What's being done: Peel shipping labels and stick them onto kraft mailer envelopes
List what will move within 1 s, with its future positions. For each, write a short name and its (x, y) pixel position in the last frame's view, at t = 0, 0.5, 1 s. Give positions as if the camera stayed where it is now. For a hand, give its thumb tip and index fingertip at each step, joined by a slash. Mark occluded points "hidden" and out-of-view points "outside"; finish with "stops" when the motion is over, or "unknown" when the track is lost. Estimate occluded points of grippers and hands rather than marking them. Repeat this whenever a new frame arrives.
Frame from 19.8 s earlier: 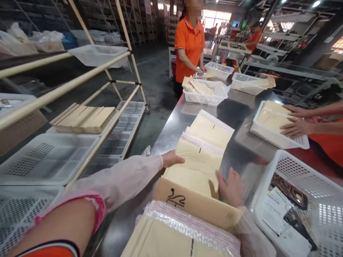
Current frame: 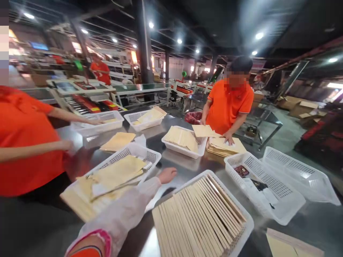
white basket with loose envelopes: (113, 180) (127, 166) (127, 166)
left hand: (175, 173)/(177, 176) (189, 164)/(190, 164) (200, 205)/(204, 201)

